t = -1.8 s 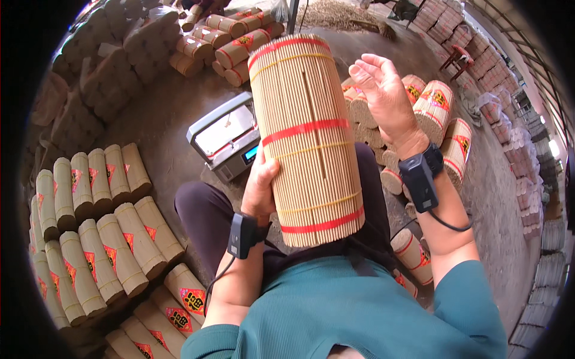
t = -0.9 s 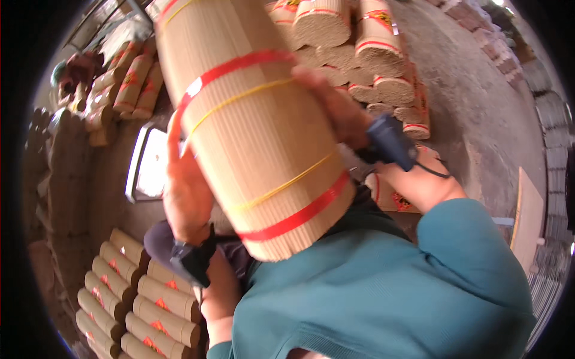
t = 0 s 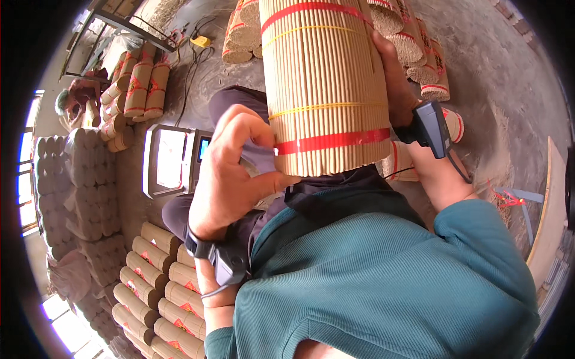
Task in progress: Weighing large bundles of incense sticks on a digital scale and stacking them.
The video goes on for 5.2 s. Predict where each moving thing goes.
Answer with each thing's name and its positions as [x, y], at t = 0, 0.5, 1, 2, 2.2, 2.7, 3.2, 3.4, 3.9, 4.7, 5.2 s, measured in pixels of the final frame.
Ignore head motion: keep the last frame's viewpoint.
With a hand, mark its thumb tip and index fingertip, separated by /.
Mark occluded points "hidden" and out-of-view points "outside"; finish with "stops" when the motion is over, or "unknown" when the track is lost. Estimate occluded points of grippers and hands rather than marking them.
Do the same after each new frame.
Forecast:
incense bundle with three red bands: [325, 72] [342, 68] [366, 62] [347, 6] outside outside outside outside [454, 115] [436, 140] [398, 116]
left hand: [293, 183]/[268, 139] [316, 157]/[315, 127] [346, 152]/[359, 118] [285, 113]/[292, 72] [263, 93]/[290, 44] [161, 99]/[198, 54] [192, 119]/[236, 86] [178, 130]/[213, 107] [133, 201]/[144, 182] [128, 178]/[139, 161] [158, 246]/[158, 242]
right hand: [376, 33]/[336, 43] [388, 38]/[348, 43] [401, 43]/[368, 39] outside outside unknown

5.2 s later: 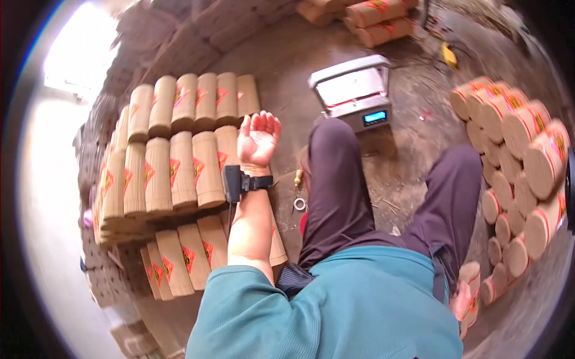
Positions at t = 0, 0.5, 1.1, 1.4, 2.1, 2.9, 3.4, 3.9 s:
incense bundle with yellow bands and red diamond label: [272, 241] [272, 241] [272, 241] [272, 241] [272, 241] [277, 227] [283, 236] [293, 240]
left hand: [246, 118]/[253, 118] [252, 223]/[257, 227] [275, 237]/[275, 242] [300, 244]/[297, 235] [304, 228]/[305, 222] [256, 237]/[248, 239] [259, 232]/[251, 241] [264, 232]/[259, 235]
right hand: [465, 282]/[460, 280] [489, 171]/[484, 164] [449, 107]/[432, 97] [341, 82]/[331, 80] [288, 104]/[287, 102] [230, 224]/[239, 221] [268, 226]/[275, 226] [272, 226]/[289, 220]

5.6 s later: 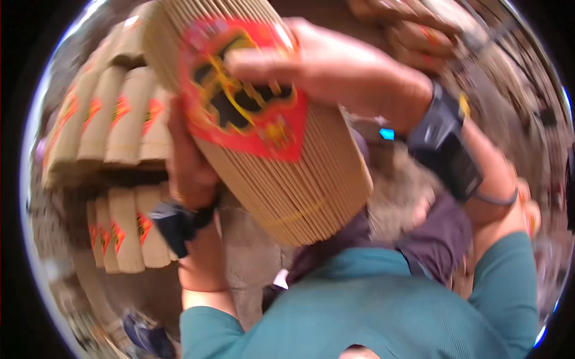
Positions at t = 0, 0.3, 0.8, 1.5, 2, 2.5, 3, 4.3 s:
incense bundle with yellow bands and red diamond label: [256, 112] [412, 127] [430, 171] [403, 200] [399, 202] [399, 204] [423, 175] [411, 169]
left hand: [157, 114]/[203, 86] [380, 26]/[394, 41] [414, 196]/[418, 156] [396, 192]/[404, 172] [390, 192]/[395, 167] [389, 192]/[393, 172] [427, 180]/[417, 166] [394, 133]/[420, 147]
right hand: [226, 99]/[218, 76] [476, 82]/[443, 64] [434, 203]/[434, 175] [427, 190]/[411, 187] [428, 189]/[415, 185] [420, 198]/[419, 185] [445, 191]/[434, 173] [431, 179]/[450, 130]

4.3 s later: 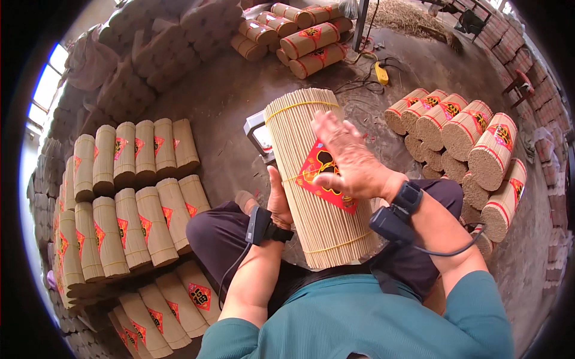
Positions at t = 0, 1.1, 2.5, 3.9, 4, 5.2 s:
incense bundle with yellow bands and red diamond label: [319, 178] [306, 178] [303, 172] [305, 168] [305, 169] [293, 142]
left hand: [267, 165]/[313, 153] [284, 165]/[298, 170] [283, 159]/[293, 163] [298, 176]/[303, 174] [298, 176]/[303, 174] [287, 147]/[289, 151]
right hand: [313, 188]/[318, 124] [319, 156]/[306, 163] [311, 146]/[303, 160] [311, 173]/[308, 165] [311, 173]/[307, 165] [297, 146]/[310, 140]

